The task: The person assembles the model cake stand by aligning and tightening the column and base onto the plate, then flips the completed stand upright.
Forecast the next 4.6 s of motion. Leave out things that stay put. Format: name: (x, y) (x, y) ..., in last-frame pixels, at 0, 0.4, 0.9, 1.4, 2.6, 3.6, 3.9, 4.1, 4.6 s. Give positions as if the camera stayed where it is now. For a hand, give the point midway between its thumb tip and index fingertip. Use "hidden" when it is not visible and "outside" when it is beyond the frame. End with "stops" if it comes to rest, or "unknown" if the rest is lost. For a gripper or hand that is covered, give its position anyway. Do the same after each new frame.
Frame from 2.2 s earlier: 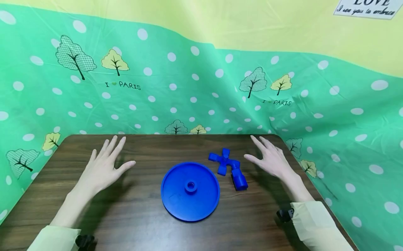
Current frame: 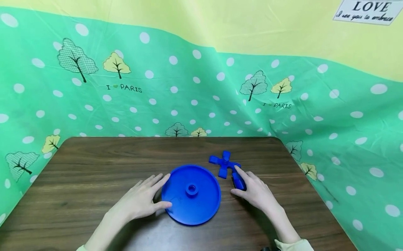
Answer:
blue round plate: (191, 195) (191, 195) (191, 195) (191, 195) (192, 197) (196, 205) (195, 206) (195, 206) hidden
blue threaded column: (238, 181) (238, 181) (239, 181) (239, 181) (239, 176) (233, 176) (227, 177) (224, 178) (221, 179)
right hand: (240, 179) (241, 180) (241, 180) (242, 180) (242, 174) (234, 174) (229, 175) (226, 176) (223, 178)

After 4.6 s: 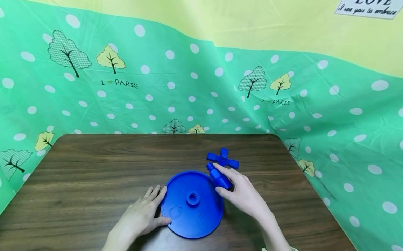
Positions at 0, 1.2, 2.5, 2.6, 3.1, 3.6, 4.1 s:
blue threaded column: (219, 177) (219, 176) (206, 182) (206, 182) (205, 185) (204, 187) (200, 189)
right hand: (221, 176) (224, 178) (212, 183) (212, 184) (211, 185) (209, 184) (203, 186)

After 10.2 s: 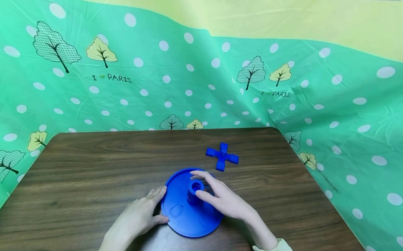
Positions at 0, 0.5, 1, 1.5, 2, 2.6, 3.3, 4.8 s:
right hand: (199, 184) (199, 186) (198, 187) (198, 187) (206, 172) (229, 152) (236, 155) (238, 144)

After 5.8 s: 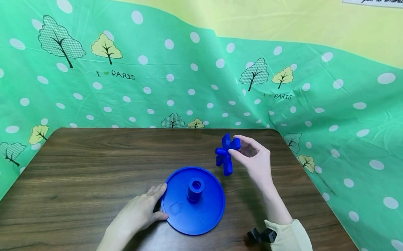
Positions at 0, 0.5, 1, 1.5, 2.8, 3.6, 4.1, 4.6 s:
blue cross-shaped base: (227, 153) (221, 162) (210, 167) (202, 175) (197, 184) stops
right hand: (239, 144) (232, 153) (217, 166) (204, 180) (203, 186) (211, 186) (212, 189) (209, 176)

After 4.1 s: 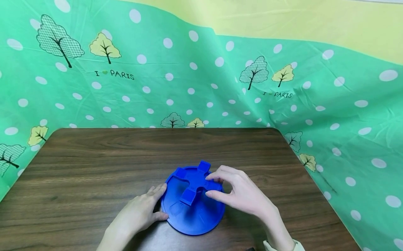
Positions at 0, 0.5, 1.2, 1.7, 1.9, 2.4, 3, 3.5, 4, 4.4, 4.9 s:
right hand: (212, 189) (208, 175) (213, 187) (213, 182) (208, 179) (212, 185) (213, 180) (211, 183) (213, 183) (207, 180) (211, 189)

